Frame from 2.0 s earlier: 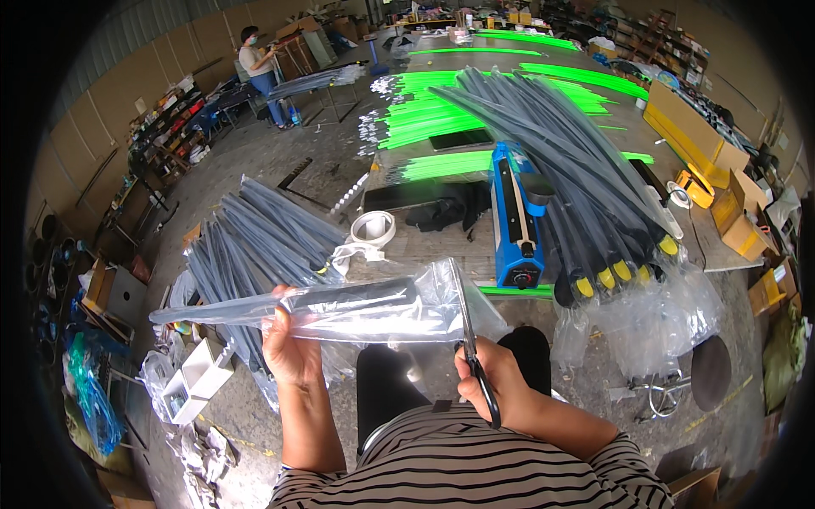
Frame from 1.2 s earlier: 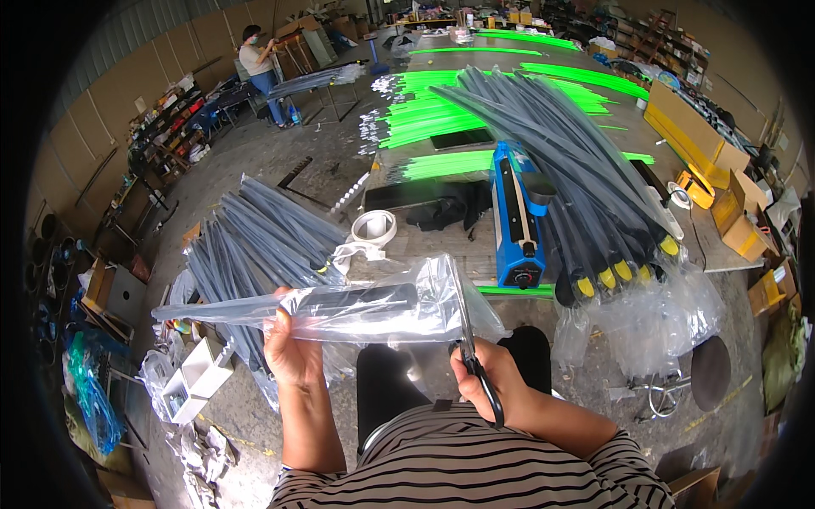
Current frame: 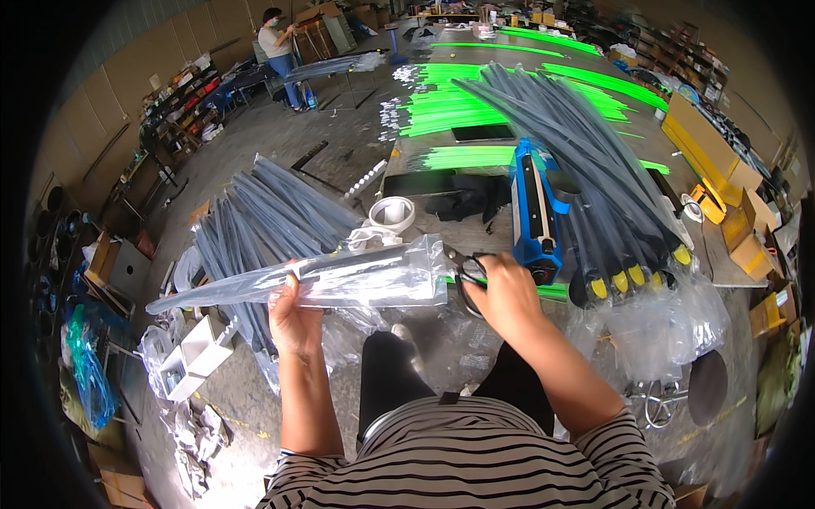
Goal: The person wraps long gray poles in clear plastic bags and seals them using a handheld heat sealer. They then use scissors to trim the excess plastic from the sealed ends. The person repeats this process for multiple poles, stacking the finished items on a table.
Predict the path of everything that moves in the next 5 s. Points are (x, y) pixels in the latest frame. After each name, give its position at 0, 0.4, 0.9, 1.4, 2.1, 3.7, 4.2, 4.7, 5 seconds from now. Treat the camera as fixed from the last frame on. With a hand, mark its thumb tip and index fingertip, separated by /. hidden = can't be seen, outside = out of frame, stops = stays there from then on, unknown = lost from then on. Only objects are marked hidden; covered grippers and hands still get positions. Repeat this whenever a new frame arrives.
black-handled scissors: (463, 271) (454, 234) stops
gray pole in clear plastic bag: (306, 280) (276, 281) (265, 273) (601, 172) (590, 299) hidden hidden hidden hidden
left hand: (289, 282)/(293, 263) (292, 279)/(290, 263) (334, 313)/(327, 287) (351, 369)/(335, 368) (319, 367)/(311, 355) (398, 352)/(393, 343) (280, 352)/(269, 361) (285, 341)/(272, 342) (274, 347)/(263, 353)
right hand: (469, 284)/(483, 267) (421, 263)/(421, 263) (422, 315)/(427, 293) (645, 176)/(631, 170) (670, 306)/(681, 275) unknown

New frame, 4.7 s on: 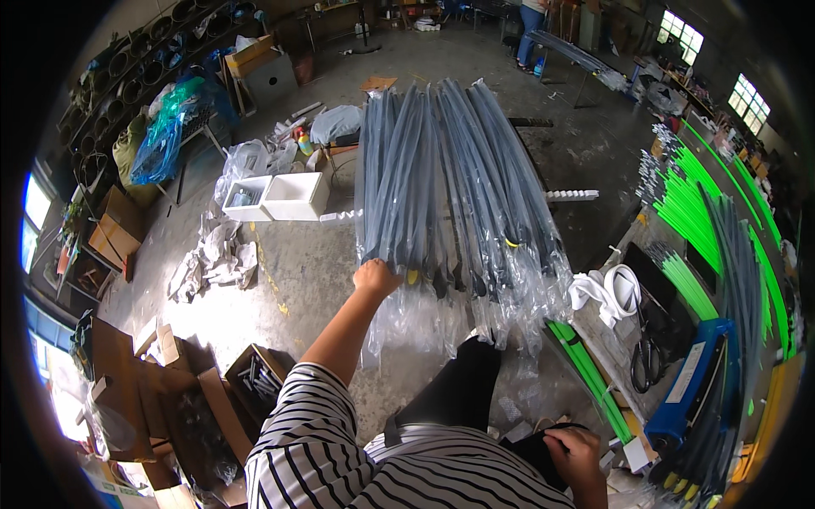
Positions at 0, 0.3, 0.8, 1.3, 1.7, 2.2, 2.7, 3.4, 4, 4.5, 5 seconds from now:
gray pole in clear plastic bag: (377, 185) (373, 186) (409, 185) (477, 275) (458, 283) (501, 325) (535, 381) (531, 375) (542, 370) (543, 379) (566, 383)
left hand: (397, 280)/(381, 268) (378, 272)/(361, 267) (409, 280)/(406, 281) (529, 412)/(522, 401) (439, 246)/(454, 250) (524, 348)/(528, 345) (488, 310)/(494, 303) (425, 257)/(438, 250) (422, 251)/(435, 250) (428, 255)/(440, 246) (447, 269)/(458, 257)
right hand: (550, 440)/(553, 435) (551, 443)/(554, 438) (554, 421)/(555, 415) (531, 412)/(532, 401) (568, 492)/(577, 479) (567, 481)/(582, 468) (624, 479)/(612, 461) (619, 480)/(622, 476) (645, 473)/(642, 466) (641, 476)/(641, 473) (665, 466)/(653, 466)

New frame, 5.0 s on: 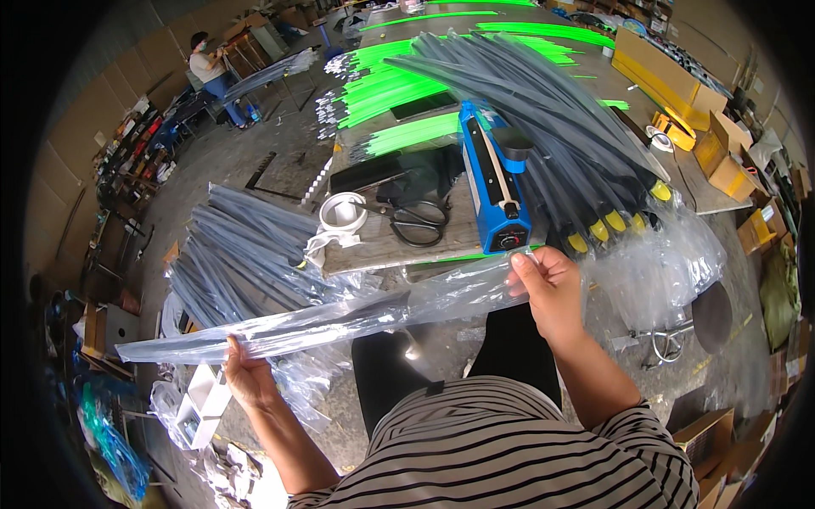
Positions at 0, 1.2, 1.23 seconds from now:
gray pole in clear plastic bag: (316, 326) (358, 193) (358, 193)
left hand: (227, 343)/(229, 330) (324, 195)/(323, 195) (325, 196)/(323, 195)
right hand: (518, 257)/(516, 268) (562, 155)/(574, 162) (564, 154)/(575, 158)

